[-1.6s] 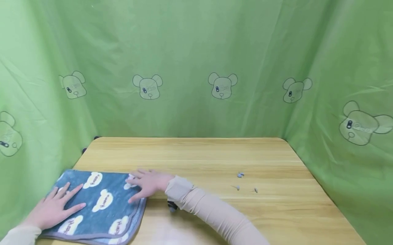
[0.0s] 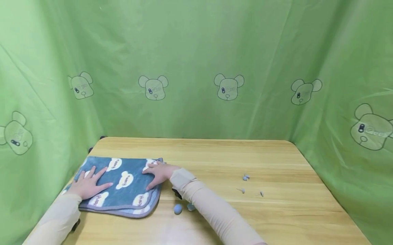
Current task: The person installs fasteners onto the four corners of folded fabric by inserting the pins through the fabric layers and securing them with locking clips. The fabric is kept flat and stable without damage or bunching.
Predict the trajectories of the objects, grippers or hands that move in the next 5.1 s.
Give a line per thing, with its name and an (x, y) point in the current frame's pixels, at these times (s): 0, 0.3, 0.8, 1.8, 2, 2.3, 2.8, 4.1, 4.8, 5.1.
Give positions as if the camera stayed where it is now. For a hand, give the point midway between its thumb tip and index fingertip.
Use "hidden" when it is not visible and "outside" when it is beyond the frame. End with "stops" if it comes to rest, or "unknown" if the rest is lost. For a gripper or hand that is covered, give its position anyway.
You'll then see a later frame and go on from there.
folded teal bear-print blanket: (117, 185) (126, 180) (144, 173) (184, 168) (189, 169) stops
left hand: (120, 174) (129, 170) (146, 164) (185, 159) (189, 159) (191, 159) (193, 156) (215, 186) (214, 176) (213, 171)
right hand: (155, 180) (163, 175) (180, 169) (218, 164) (223, 165) (225, 165) (228, 158) (249, 193) stops

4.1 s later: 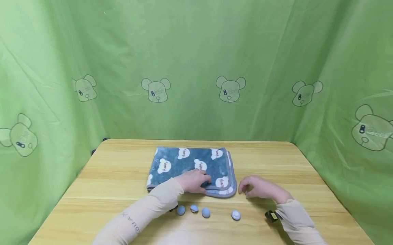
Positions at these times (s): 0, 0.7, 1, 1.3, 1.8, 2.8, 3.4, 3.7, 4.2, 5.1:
small blue fastener pin: (246, 193) (248, 193) (247, 194) (235, 185) (217, 174) (208, 165) (208, 167) hidden hidden hidden
left hand: (218, 187) (216, 177) (216, 172) (215, 167) (214, 163) (213, 165) (214, 168) (214, 168) (213, 170) (211, 201)
right hand: (252, 194) (255, 194) (254, 194) (243, 186) (226, 174) (216, 162) (216, 163) (218, 164) (220, 164) (222, 161)

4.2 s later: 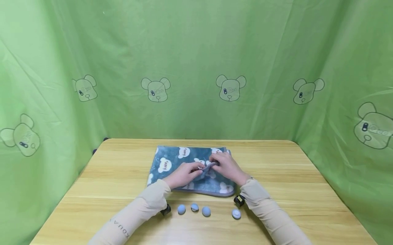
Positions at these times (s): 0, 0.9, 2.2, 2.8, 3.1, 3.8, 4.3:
round blue fastener cap: (236, 214) (236, 214) (237, 215) (231, 216) (231, 216) (217, 178) (204, 150)
left hand: (214, 169) (212, 200) (249, 217) (238, 215) (237, 215) (230, 181) (215, 149)

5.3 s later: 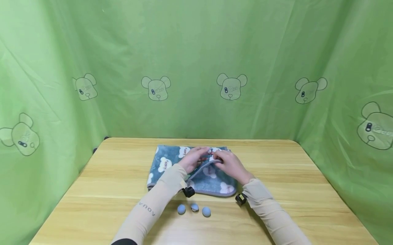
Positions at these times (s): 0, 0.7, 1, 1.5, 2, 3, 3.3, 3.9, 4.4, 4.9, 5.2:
left hand: (220, 149) (220, 152) (220, 153) (217, 151) (219, 164) (213, 149) (200, 144) (188, 148) (199, 156) (220, 190) (222, 193)
right hand: (223, 160) (224, 160) (223, 160) (223, 160) (223, 160) (235, 153) (248, 154) (263, 166) (272, 180) (273, 190) (274, 193)

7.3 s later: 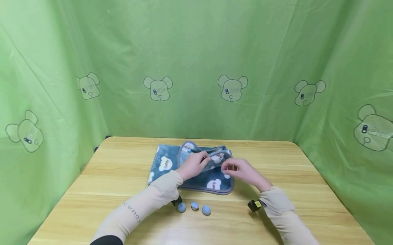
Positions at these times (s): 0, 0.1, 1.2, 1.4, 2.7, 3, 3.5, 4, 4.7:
round blue fastener cap: (206, 210) (206, 210) (206, 210) (206, 210) (206, 210) (206, 210) (207, 211) (208, 214) (208, 196)
left hand: (219, 159) (219, 159) (221, 163) (221, 164) (216, 169) (218, 185) (219, 212) (220, 213) (222, 197)
right hand: (232, 170) (231, 170) (227, 153) (226, 149) (225, 160) stops

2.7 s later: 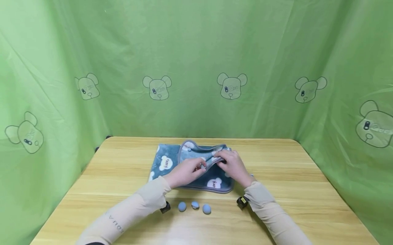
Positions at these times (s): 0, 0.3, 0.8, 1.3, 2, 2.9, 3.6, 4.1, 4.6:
round blue fastener cap: (207, 208) (207, 208) (207, 210) (209, 213) (209, 195) (203, 142) (208, 150) stops
left hand: (216, 168) (218, 184) (219, 211) (220, 212) (222, 196) (216, 141) (219, 146) (222, 148) (222, 149)

